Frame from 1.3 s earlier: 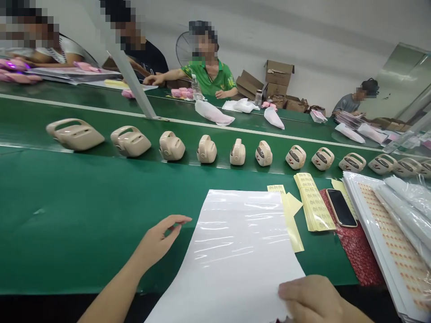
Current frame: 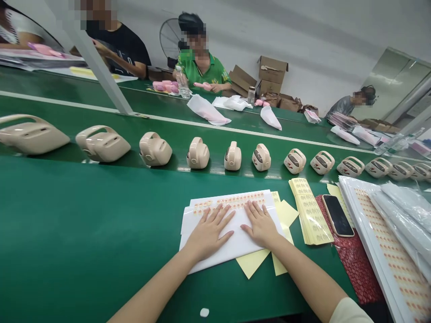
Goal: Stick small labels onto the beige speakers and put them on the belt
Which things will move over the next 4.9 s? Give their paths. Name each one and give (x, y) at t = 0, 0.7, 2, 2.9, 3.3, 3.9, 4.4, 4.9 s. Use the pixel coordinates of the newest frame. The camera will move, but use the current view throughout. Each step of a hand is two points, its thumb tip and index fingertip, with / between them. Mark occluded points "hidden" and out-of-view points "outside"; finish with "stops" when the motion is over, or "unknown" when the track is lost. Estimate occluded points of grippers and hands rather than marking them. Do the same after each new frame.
white sheet of orange stickers: (230, 228) (223, 231) (232, 225) (218, 249) (220, 251) (214, 254) stops
beige speaker with handle: (261, 158) (261, 158) (261, 158) (261, 158) (272, 158) (218, 204) (222, 204) (224, 205)
left hand: (234, 232)/(237, 212) (231, 237)/(240, 218) (228, 219)/(244, 205) (247, 218)/(247, 226) (246, 221)/(246, 227) (196, 214)/(223, 193) (199, 201)/(220, 189) (202, 200)/(221, 191)
right hand: (241, 224)/(244, 206) (236, 229)/(234, 212) (205, 305)/(203, 311) (283, 176)/(281, 176) (282, 158)/(291, 153) (257, 198)/(262, 189) (276, 202)/(276, 204) (275, 203)/(274, 206)

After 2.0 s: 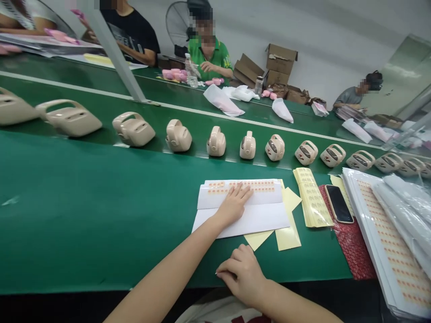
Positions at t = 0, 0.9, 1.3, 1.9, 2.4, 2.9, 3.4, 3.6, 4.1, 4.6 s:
white sheet of orange stickers: (241, 208) (229, 227) stops
beige speaker with handle: (275, 148) (275, 148) (280, 150) (232, 187) (234, 188) (236, 189) stops
small yellow label sheet: (287, 223) (287, 223) (287, 223) (287, 223) (287, 223) (287, 223) (287, 223) (287, 223) (283, 213) (281, 212)
left hand: (237, 204)/(252, 192) (254, 204)/(254, 211) (254, 206)/(253, 212) (212, 195)/(233, 180) (213, 185)/(230, 177) (215, 185)/(231, 178) (220, 184)/(235, 178) (223, 184)/(236, 178) stops
right hand: (219, 270)/(217, 275) (289, 168)/(287, 167) (289, 151)/(297, 147) (265, 186)/(269, 178) (281, 192)/(281, 193) (280, 193)/(279, 195) (278, 192)/(278, 194) (280, 190)/(279, 193) stops

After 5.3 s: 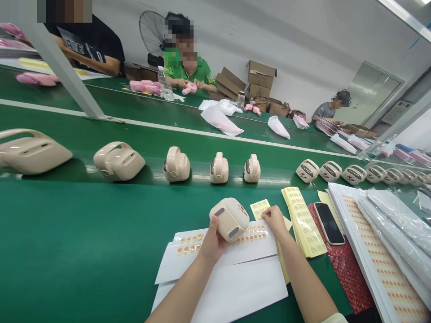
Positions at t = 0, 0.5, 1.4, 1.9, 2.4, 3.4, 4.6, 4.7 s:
beige speaker with handle: (230, 220) (231, 217) (232, 217) (233, 218) (230, 218) (212, 215) (209, 217) (209, 217)
right hand: (264, 216)/(262, 218) (266, 207)/(265, 210) (263, 204)/(265, 207) (237, 214)/(242, 215) (238, 212)/(239, 214) (252, 221)/(251, 216) (222, 220)/(229, 207) (219, 221)/(235, 200)

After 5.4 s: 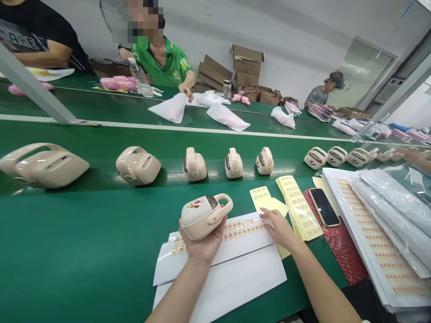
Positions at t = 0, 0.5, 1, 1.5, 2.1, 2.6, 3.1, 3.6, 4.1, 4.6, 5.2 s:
beige speaker with handle: (203, 216) (208, 217) (217, 222) (213, 221) (228, 233) (232, 233) (234, 235) (292, 174) (295, 162) (300, 160) (300, 160)
beige speaker with handle: (265, 161) (265, 161) (265, 161) (265, 161) (265, 161) (265, 161) (265, 161) (265, 161) (265, 161) (271, 169) (213, 218)
left hand: (182, 222)/(197, 204) (186, 219)/(206, 201) (196, 221)/(216, 202) (199, 226)/(213, 203) (238, 253)/(233, 212) (239, 252)/(235, 213) (239, 255)/(236, 216) (238, 239)/(241, 221) (238, 243)/(243, 229) (233, 228)/(238, 211) (188, 223)/(204, 203)
right hand: (267, 221)/(259, 208) (266, 218)/(261, 209) (255, 205)/(253, 185) (249, 205)/(249, 190) (236, 222)/(235, 201) (240, 221)/(240, 201) (239, 214)/(250, 182) (291, 175)/(301, 165) (292, 159)/(305, 152) (285, 170)/(299, 158) (267, 193)/(267, 195)

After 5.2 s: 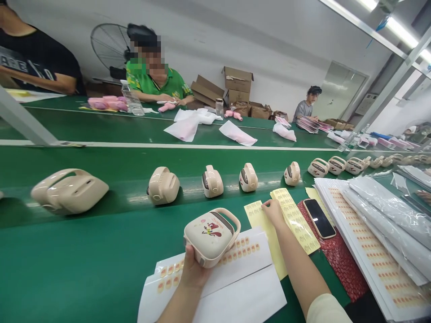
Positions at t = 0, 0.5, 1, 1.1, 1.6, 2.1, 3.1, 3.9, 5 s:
beige speaker with handle: (211, 236) (219, 233) (220, 233) (221, 232) (213, 232) (204, 232) (196, 239) (230, 249) (230, 244)
left hand: (184, 243)/(200, 221) (198, 229)/(214, 219) unknown
right hand: (264, 205)/(264, 207) (262, 204)/(264, 208) (229, 229)/(232, 230) (228, 229)/(231, 231) (248, 230)/(241, 216) (239, 232)/(243, 218) (217, 233)/(240, 207) (235, 238)/(229, 205) (236, 240)/(246, 205)

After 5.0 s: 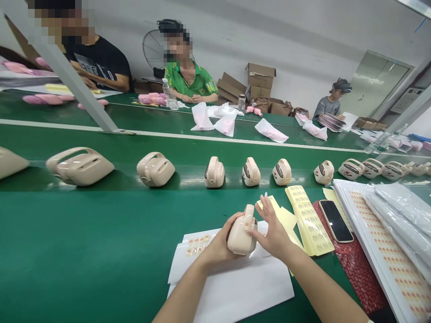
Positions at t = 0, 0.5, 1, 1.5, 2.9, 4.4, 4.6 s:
beige speaker with handle: (242, 233) (242, 235) (244, 236) (242, 234) (263, 220) (286, 174) (286, 174)
beige speaker with handle: (281, 172) (281, 172) (281, 172) (281, 172) (281, 172) (241, 220) (228, 224)
right hand: (248, 231)/(260, 200) (247, 224)/(251, 192) (249, 230)/(252, 199) (246, 226)/(250, 193) (278, 206)/(280, 190) (256, 213)/(263, 196) (255, 209)/(259, 198)

